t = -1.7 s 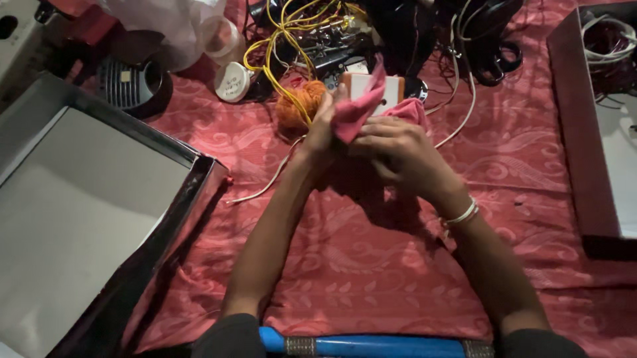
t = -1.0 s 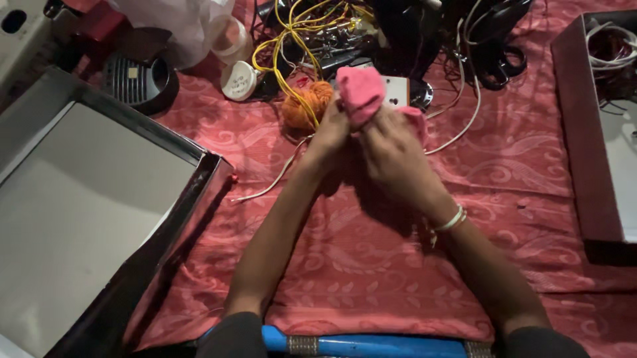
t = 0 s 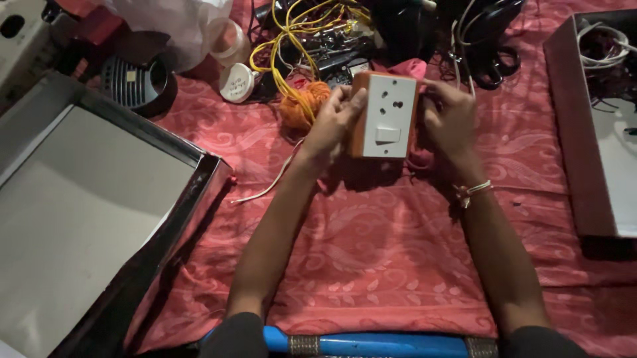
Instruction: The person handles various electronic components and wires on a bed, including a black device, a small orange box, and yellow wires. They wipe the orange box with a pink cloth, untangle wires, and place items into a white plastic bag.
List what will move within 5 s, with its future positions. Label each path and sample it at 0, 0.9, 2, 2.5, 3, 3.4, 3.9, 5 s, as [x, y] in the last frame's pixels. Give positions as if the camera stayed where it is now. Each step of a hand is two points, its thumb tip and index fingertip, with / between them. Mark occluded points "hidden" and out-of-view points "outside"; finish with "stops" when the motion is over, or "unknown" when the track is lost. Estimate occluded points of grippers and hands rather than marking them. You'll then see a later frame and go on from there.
orange and white switch socket box: [385, 115] [358, 94] [272, 51] [356, 112] [333, 143] [317, 174] [287, 120] [293, 199]
yellow twisted wire: [291, 44] [291, 44] [318, 139] [284, 71] [364, 203] [379, 241] [457, 221] [416, 70]
left hand: [362, 89]/[364, 93] [322, 71]/[349, 72] [210, 62]/[232, 40] [370, 112]/[331, 72] [336, 119]/[309, 85] [323, 148]/[276, 106] [228, 88]/[238, 64] [373, 95]/[376, 105]
right hand: [427, 95]/[419, 79] [414, 110]/[408, 82] [365, 135]/[356, 107] [353, 182]/[352, 170] [388, 220]/[367, 189] [407, 262]/[389, 230] [579, 236]/[567, 187] [407, 181]/[407, 156]

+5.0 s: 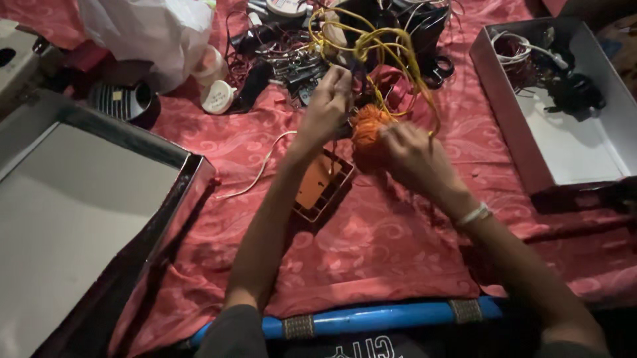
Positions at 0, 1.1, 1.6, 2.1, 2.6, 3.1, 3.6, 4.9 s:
pink cloth: [400, 95] [340, 96] [406, 147] [407, 152] [421, 161] [468, 198] [460, 177] hidden
yellow twisted wire: [383, 52] [362, 55] [356, 65] [354, 51] [363, 95] [371, 156] [323, 180] [398, 49]
left hand: [352, 75]/[355, 87] [369, 116]/[371, 113] [296, 60]/[296, 90] [404, 126]/[410, 87] [310, 62]/[305, 76] [287, 81]/[282, 86] [418, 206]/[414, 189] [216, 119]/[221, 111]
right hand: [390, 147]/[387, 123] [359, 103]/[367, 91] [406, 168]/[396, 158] [427, 180]/[437, 167] [435, 179]/[442, 162] [494, 226]/[488, 201] [458, 163]/[477, 157] [408, 66]/[416, 65]

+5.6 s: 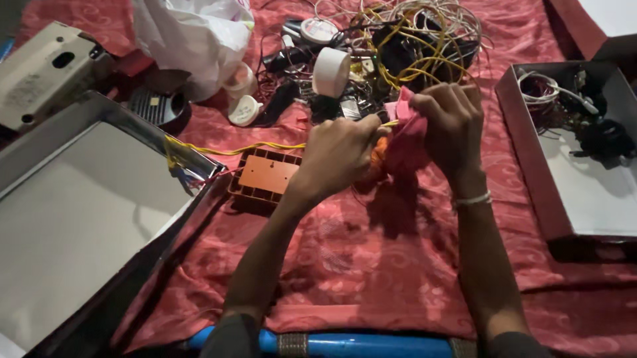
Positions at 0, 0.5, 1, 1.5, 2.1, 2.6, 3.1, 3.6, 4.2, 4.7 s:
pink cloth: [406, 134] [447, 117] [432, 114] [475, 99] [433, 123] [469, 109] [398, 139] [426, 158] [406, 165] [489, 175]
yellow twisted wire: [294, 147] [348, 95] [301, 150] [385, 162] [301, 169] [439, 268] [320, 235] [312, 228] [303, 219] [353, 122]
left hand: [377, 132]/[366, 135] [268, 121]/[266, 110] [396, 162]/[388, 155] [330, 184]/[335, 172] [415, 194]/[396, 194] [384, 293]/[355, 271] [388, 132]/[391, 146] [324, 104]/[328, 111] [351, 142]/[352, 138] [267, 118]/[261, 91]
right hand: [418, 107]/[414, 103] [467, 90]/[463, 91] [443, 99]/[445, 97] [482, 87]/[483, 88] [440, 96]/[456, 92] [470, 88]/[480, 87] [371, 161]/[370, 167] [441, 153]/[449, 99] [405, 172]/[403, 156] [476, 167]/[473, 148]

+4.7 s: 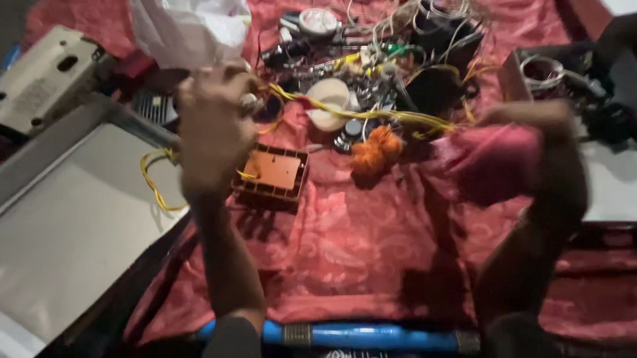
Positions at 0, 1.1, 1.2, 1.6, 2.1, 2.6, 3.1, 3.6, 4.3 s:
pink cloth: [488, 161] [412, 144] [416, 141] [493, 101] [550, 169] [389, 135] [512, 89] [424, 132] [489, 106]
yellow twisted wire: [348, 111] [311, 110] [308, 114] [346, 127] [389, 158] [315, 150] [331, 118] [285, 149] [302, 124]
left hand: [264, 110]/[257, 83] [398, 163]/[362, 159] [400, 160]/[369, 157] [293, 145]/[292, 149] [317, 154]/[299, 82] [389, 159]/[373, 160] [207, 166]/[211, 153] [401, 161]/[403, 138] [145, 146]/[147, 136]
right hand: [474, 153]/[471, 134] [420, 121]/[432, 109] [422, 117]/[436, 107] [512, 74]/[516, 77] [491, 84]/[502, 80] [412, 109]/[418, 105] [524, 70]/[532, 61] [458, 90]/[464, 93] [503, 76]/[525, 63]

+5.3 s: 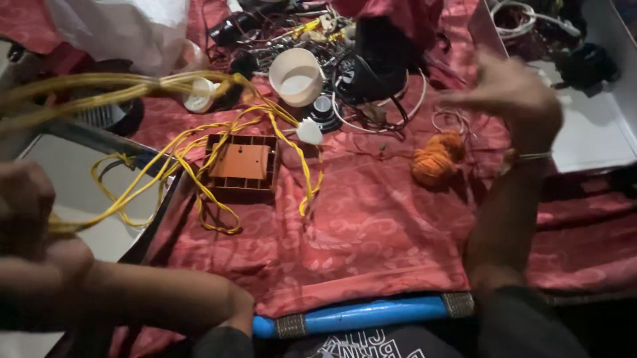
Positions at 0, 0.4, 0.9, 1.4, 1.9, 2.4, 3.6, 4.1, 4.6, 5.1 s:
orange and white switch socket box: [242, 164] [242, 164] [242, 164] [242, 164] [242, 164] [242, 164] [242, 164] [242, 164] [257, 151] [188, 75]
pink cloth: [413, 20] [413, 20] [413, 20] [413, 20] outside [504, 121] [494, 174] stops
yellow twisted wire: [199, 139] [193, 157] [174, 127] [185, 113] [179, 102] [269, 207] [283, 134] [323, 158] [336, 117] [339, 131]
orange yarn ball: [438, 160] [433, 154] [328, 95] [295, 21] [330, 77] stops
left hand: [11, 206]/[19, 201] outside outside/[16, 155] [43, 122]/[71, 136] [64, 122]/[92, 126] [223, 159]/[221, 142] [217, 101]/[210, 104] [234, 127]/[236, 97] [253, 160]/[239, 130] [185, 65]/[185, 59]
right hand: [434, 99]/[458, 72] [431, 178]/[443, 116] [327, 110]/[327, 65] [298, 34]/outside [422, 2]/outside [494, 57]/outside [394, 152]/[387, 102] [394, 156]/[430, 107] [384, 147]/[381, 104] [310, 228]/[294, 190]

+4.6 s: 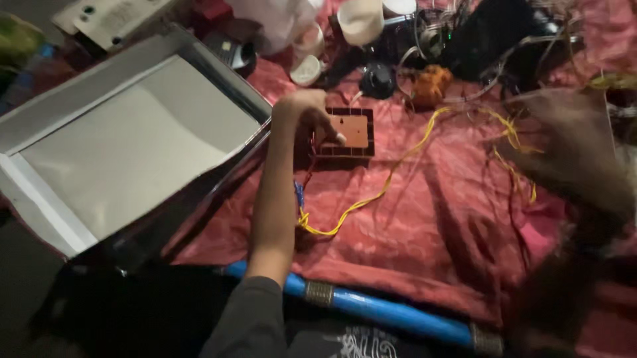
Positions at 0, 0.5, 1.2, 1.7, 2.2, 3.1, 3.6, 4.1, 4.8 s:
orange and white switch socket box: [343, 132] [335, 40] [447, 104] [326, 43] [337, 51] [428, 159] [389, 86] [391, 119] [434, 206]
yellow twisted wire: [433, 124] [434, 137] [434, 137] [434, 137] [443, 125] [506, 143] [508, 135] [458, 141] [484, 150]
left hand: [333, 141]/[324, 113] [323, 36]/[319, 32] [421, 75]/[416, 60] [293, 31]/[283, 38] [298, 51]/[295, 51] [412, 137]/[413, 112] [358, 71]/[350, 68] [384, 106]/[358, 89] [424, 192]/[431, 158]
right hand: [468, 166]/[478, 127] [373, 215]/[366, 177] [486, 106]/[449, 120] [380, 219]/[393, 173] [354, 177]/[389, 130] [454, 112]/[448, 122] [391, 155]/[383, 145] [394, 201]/[392, 186] [489, 158]/[505, 155]

